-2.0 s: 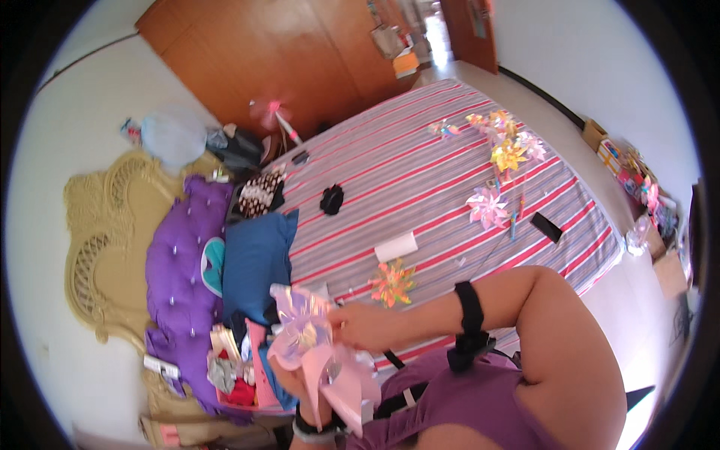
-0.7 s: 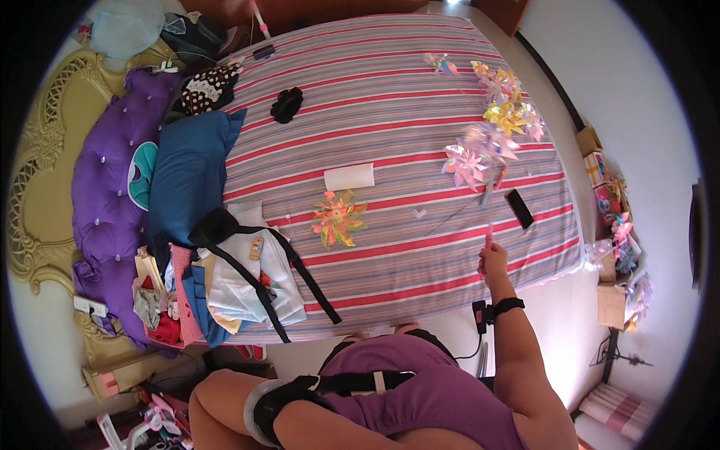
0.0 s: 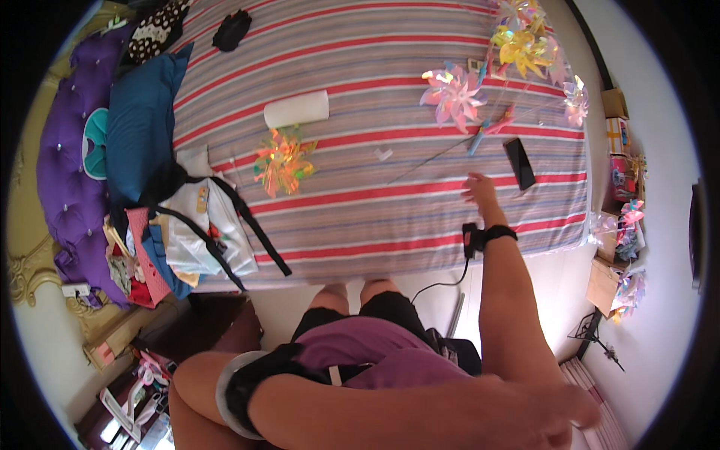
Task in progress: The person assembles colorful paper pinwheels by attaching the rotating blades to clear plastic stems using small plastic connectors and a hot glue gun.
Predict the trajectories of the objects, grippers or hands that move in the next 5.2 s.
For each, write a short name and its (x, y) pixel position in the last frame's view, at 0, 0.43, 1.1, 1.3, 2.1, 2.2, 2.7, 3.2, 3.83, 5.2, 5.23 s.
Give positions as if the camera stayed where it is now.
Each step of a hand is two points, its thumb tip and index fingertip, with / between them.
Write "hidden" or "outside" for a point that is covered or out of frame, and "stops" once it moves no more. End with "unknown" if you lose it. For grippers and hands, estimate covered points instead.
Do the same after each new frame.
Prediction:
orange-yellow iridescent pinwheel head: (285, 161) (285, 161) (285, 161) (285, 161) (285, 161) (285, 161) (274, 166) (224, 209) (212, 274) (237, 297) (229, 301)
thin pale pink pinwheel stick: hidden hidden hidden hidden (313, 215) (318, 224) (316, 193) (285, 225) (270, 271) (288, 293) (283, 297)
left hand: outside/(582, 439) outside (151, 402)/(139, 403) (221, 194)/(222, 184) (302, 225)/(306, 217) (294, 209)/(290, 198) (271, 190)/(273, 193) (228, 243)/(229, 237) (213, 289)/(211, 282) (193, 357)/(192, 315) (184, 348)/(187, 303)
right hand: (466, 191)/(464, 187) (437, 272)/(434, 266) (384, 253)/(391, 257) (384, 266)/(387, 267) (320, 225)/(318, 209) (328, 227)/(326, 220) (323, 203)/(325, 194) (295, 235)/(294, 224) (289, 284)/(280, 268) (299, 300)/(291, 294) (295, 305)/(288, 298)

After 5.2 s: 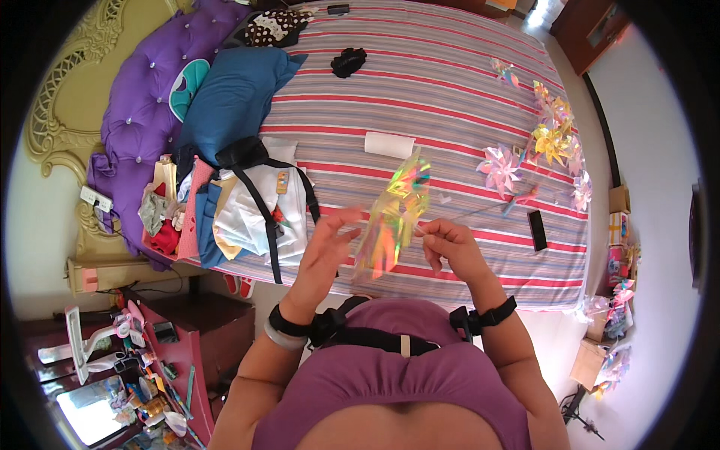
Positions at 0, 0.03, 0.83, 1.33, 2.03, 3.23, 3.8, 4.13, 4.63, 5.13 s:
orange-yellow iridescent pinwheel head: (394, 214) (390, 213) (376, 215) (394, 238) (332, 274) (382, 207) stops
wrapped clear stem with blue handle: hidden hidden hidden hidden hidden (165, 387) (165, 387) (156, 396) (212, 304) (317, 275)
left hand: (350, 239)/(363, 207) (346, 227)/(360, 198) (351, 228)/(355, 200) (366, 244)/(375, 224) (332, 296)/(324, 294) (235, 395)/(236, 395) (184, 406)/(179, 407) (179, 411)/(177, 412) (243, 346)/(236, 339) (312, 286)/(307, 268)
right hand: (428, 235)/(419, 233) (428, 235)/(419, 233) (425, 241)/(415, 230) (420, 229)/(413, 219) (455, 207)/(457, 199) (381, 278)/(379, 274) (254, 341)/(250, 341) (232, 348)/(230, 347) (183, 294)/(177, 276) (311, 245)/(316, 264)

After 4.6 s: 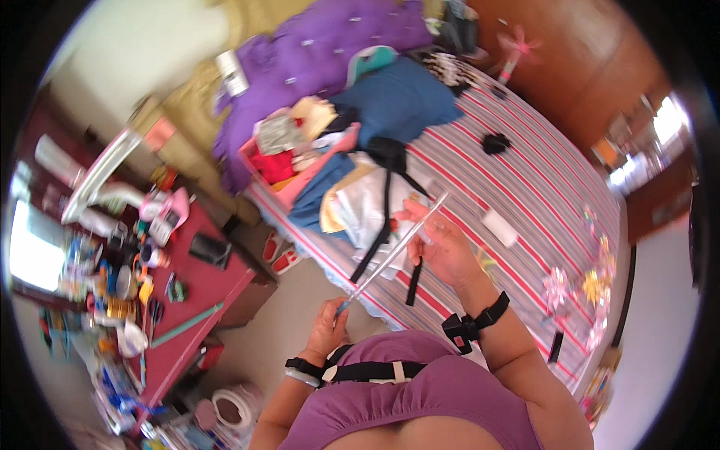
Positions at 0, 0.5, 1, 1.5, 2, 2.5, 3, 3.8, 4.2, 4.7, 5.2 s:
wrapped clear stem with blue handle: (391, 253) (474, 284) (486, 279) (494, 276) (493, 276) (492, 276) (491, 276) (501, 282) (503, 288) (498, 294) (497, 291)
left hand: (345, 313)/(344, 301) (437, 294)/(442, 277) (485, 284)/(490, 275) (489, 282)/(501, 270) (496, 292)/(507, 281) (508, 286)/(509, 270) (498, 258)/(496, 255) (497, 277)/(496, 270) (491, 281)/(491, 271) (481, 269)/(485, 275) (487, 280)/(485, 272)
right hand: (430, 224)/(409, 205) (509, 258)/(501, 273) (473, 290)/(470, 298) (477, 291)/(470, 283) (491, 292)/(483, 289) (499, 270)/(490, 268) (520, 256)/(505, 253) (506, 279)/(501, 278) (509, 280)/(504, 280) (501, 289)/(495, 289) (500, 284)/(497, 280)

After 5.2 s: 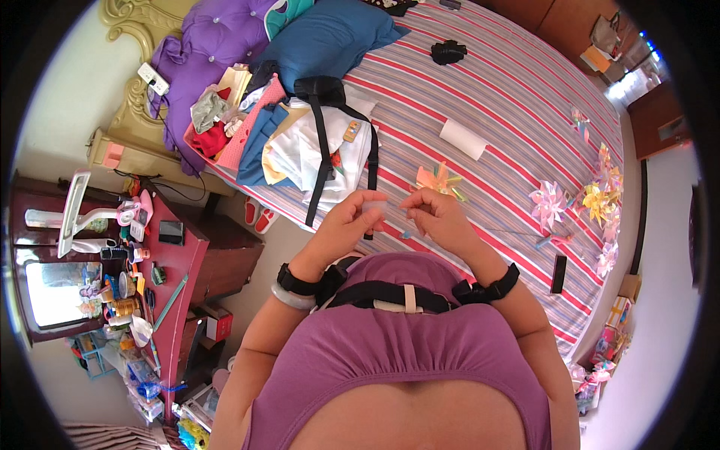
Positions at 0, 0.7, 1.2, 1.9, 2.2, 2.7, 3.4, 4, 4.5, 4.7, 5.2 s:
wrapped clear stem with blue handle: (406, 223) (402, 225) (405, 223) (405, 221) (403, 224) (395, 223) (397, 230) stops
left hand: (380, 210)/(385, 199) (379, 213)/(384, 196) (381, 215)/(377, 196) (353, 199)/(363, 179) (352, 200)/(361, 179) (365, 207)/(378, 190) (368, 217)/(376, 214) (377, 223)/(388, 219) (372, 218)/(382, 214) (375, 222)/(384, 219) (382, 225)/(390, 220)
right hand: (410, 213)/(406, 208) (404, 216)/(404, 219) (406, 211)/(405, 212) (406, 205)/(406, 207) (403, 207)/(404, 211) (399, 217)/(397, 219) (404, 231)/(397, 227) (409, 234)/(407, 231) (410, 231)/(407, 229) (405, 232)/(402, 229) (401, 237)/(393, 228)

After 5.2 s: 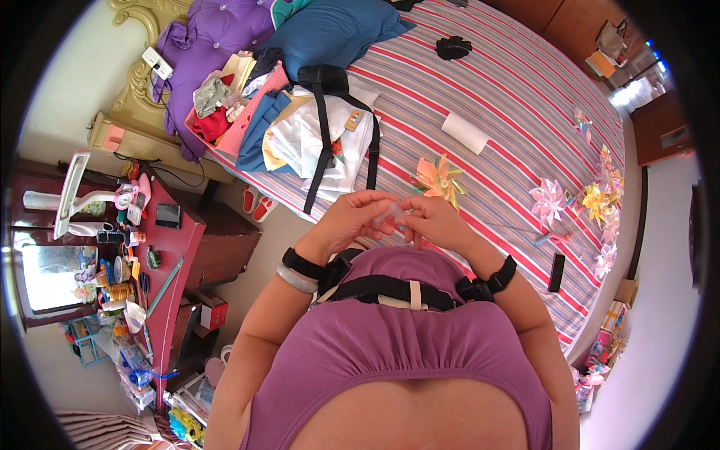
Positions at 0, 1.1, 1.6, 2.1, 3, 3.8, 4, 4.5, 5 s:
wrapped clear stem with blue handle: (399, 215) (411, 201) (408, 203) (411, 200) (405, 180) (410, 182) (417, 175) (424, 174) (437, 196)
left hand: (385, 206)/(393, 202) (356, 189)/(360, 194) (389, 198)/(394, 193) (385, 194)/(394, 174) (390, 185)/(403, 153) (391, 188)/(392, 171) (396, 181)/(392, 167) (403, 177)/(392, 174) (408, 180)/(408, 164)
right hand: (404, 219)/(396, 211) (423, 198)/(424, 193) (414, 207)/(418, 201) (415, 200)/(414, 195) (406, 180)/(403, 185) (411, 191)/(404, 185) (418, 180)/(410, 173) (422, 182)/(414, 172) (417, 193)/(415, 188)

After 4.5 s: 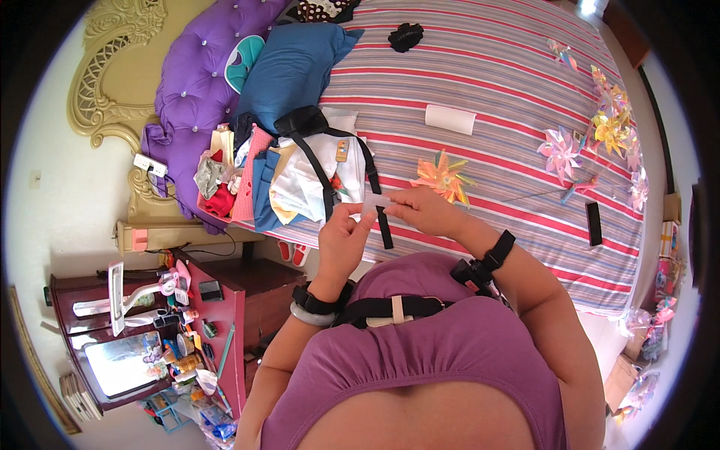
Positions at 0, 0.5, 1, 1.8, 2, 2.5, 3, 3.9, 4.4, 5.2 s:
wrapped clear stem with blue handle: (391, 202) (410, 219) (418, 229) (401, 243) (418, 226) (430, 224) (396, 167) (420, 183) (390, 240) (364, 271)
left hand: (371, 215)/(363, 213) (373, 219)/(370, 202) (367, 215)/(376, 216) (334, 225)/(341, 231) (313, 204)/(325, 209) (332, 209)/(341, 207) (259, 212)/(259, 210) (290, 224)/(294, 229) (299, 244)/(297, 237) (350, 273)/(350, 268)
right hand: (391, 212)/(383, 203) (390, 224)/(389, 218) (394, 227)/(387, 210) (390, 248)/(393, 248) (372, 233)/(375, 220) (370, 229)/(397, 227) (366, 221)/(358, 191) (353, 227)/(373, 209) (373, 248)/(387, 239) (367, 290)/(367, 279)

